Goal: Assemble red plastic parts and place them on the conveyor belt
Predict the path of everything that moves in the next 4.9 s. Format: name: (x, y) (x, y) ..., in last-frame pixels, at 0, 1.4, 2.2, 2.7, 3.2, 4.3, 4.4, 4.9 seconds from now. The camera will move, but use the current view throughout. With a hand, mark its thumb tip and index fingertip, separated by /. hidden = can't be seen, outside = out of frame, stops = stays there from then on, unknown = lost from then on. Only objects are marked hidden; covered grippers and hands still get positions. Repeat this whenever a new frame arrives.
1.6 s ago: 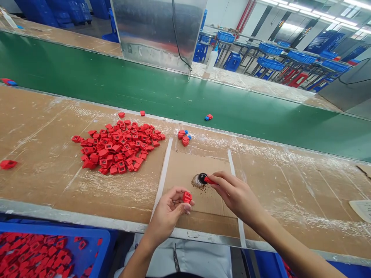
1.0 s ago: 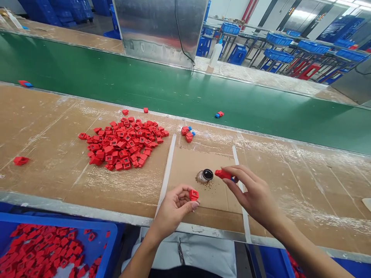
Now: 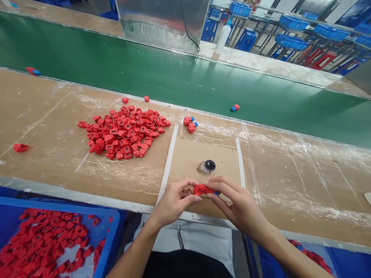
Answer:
red plastic cap: hidden (175, 114) (173, 144) (172, 161) (174, 172) (204, 184) (203, 185) (197, 188)
red plastic part with blue tip: (235, 107) (235, 107) (250, 114) (267, 154) (273, 192) (224, 167) (224, 167) (220, 168)
left hand: (202, 197)/(203, 191) (185, 119)/(180, 110) unknown

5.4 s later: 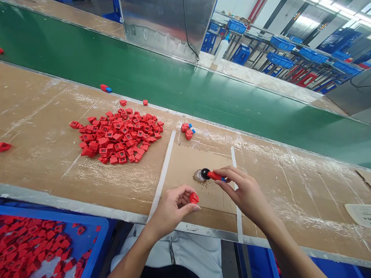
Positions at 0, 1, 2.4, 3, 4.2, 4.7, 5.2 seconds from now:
red plastic cap: (194, 198) (195, 201) (195, 203) (197, 198) (219, 198) hidden hidden
red plastic part with blue tip: (216, 176) (226, 193) (210, 206) (219, 201) (265, 228) hidden hidden
left hand: (200, 207)/(199, 200) (200, 211)/(199, 201) (197, 208)/(200, 208) (203, 205)/(201, 198) (190, 197)/(187, 184) (140, 154)/(136, 152) (160, 166)/(161, 169)
right hand: (218, 179)/(213, 175) (223, 193)/(220, 185) (207, 205)/(203, 212) (209, 202)/(203, 193) (237, 208)/(230, 197) unknown

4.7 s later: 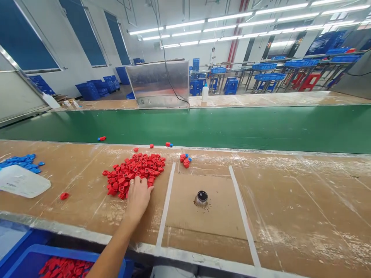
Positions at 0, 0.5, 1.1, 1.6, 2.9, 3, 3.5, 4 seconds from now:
red plastic cap: hidden (165, 195) (168, 199) (177, 208) (191, 218) stops
red plastic part with blue tip: (169, 144) (169, 144) (176, 142) (218, 186) (202, 193) (201, 193) (199, 195) (198, 196)
left hand: (149, 187)/(147, 186) (164, 195)/(167, 198) (163, 204)/(174, 202) (178, 207)/(182, 205) (194, 223)/(196, 214) (194, 224)/(196, 215) (194, 224)/(195, 217) (194, 224)/(193, 219)

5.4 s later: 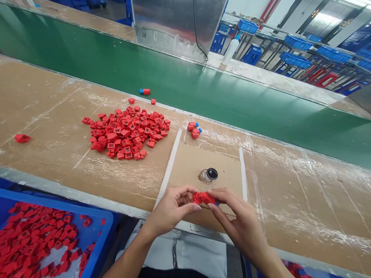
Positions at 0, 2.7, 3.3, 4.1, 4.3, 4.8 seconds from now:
red plastic cap: hidden (157, 161) (192, 185) (192, 193) (193, 193) (195, 195)
red plastic part with blue tip: (145, 91) (174, 91) (307, 171) (238, 176) (237, 174) (228, 174)
left hand: (204, 208)/(203, 199) (154, 153)/(163, 163) (200, 190)/(196, 185) (199, 202)/(195, 195) (200, 201)/(196, 195) (201, 203)/(198, 198)
right hand: (211, 205)/(207, 197) (171, 98)/(174, 98) (268, 158)/(250, 160) (227, 179)/(225, 173) (226, 178)/(222, 172) (224, 178)/(220, 172)

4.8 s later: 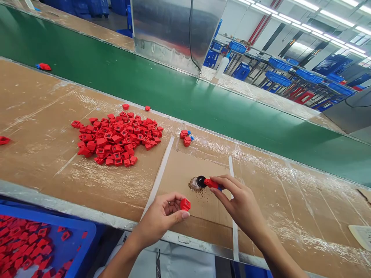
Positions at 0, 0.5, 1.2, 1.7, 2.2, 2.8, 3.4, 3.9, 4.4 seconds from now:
red plastic cap: (185, 205) (186, 205) (187, 205) (187, 207) (188, 211) (186, 211) (199, 216) (257, 258) outside
red plastic part with blue tip: (213, 184) (212, 185) (221, 185) (200, 206) (198, 211) (192, 211) (208, 218) outside outside
left hand: (190, 212)/(188, 207) (191, 212)/(189, 209) (192, 212)/(190, 207) (192, 217)/(193, 207) (194, 220)/(197, 211) (188, 216)/(190, 222) (195, 224)/(195, 209) unknown
right hand: (213, 187)/(210, 181) (213, 187)/(209, 182) (222, 189)/(218, 182) (204, 212)/(200, 203) (202, 218)/(197, 209) (196, 216)/(189, 213) (208, 223)/(204, 208) outside outside

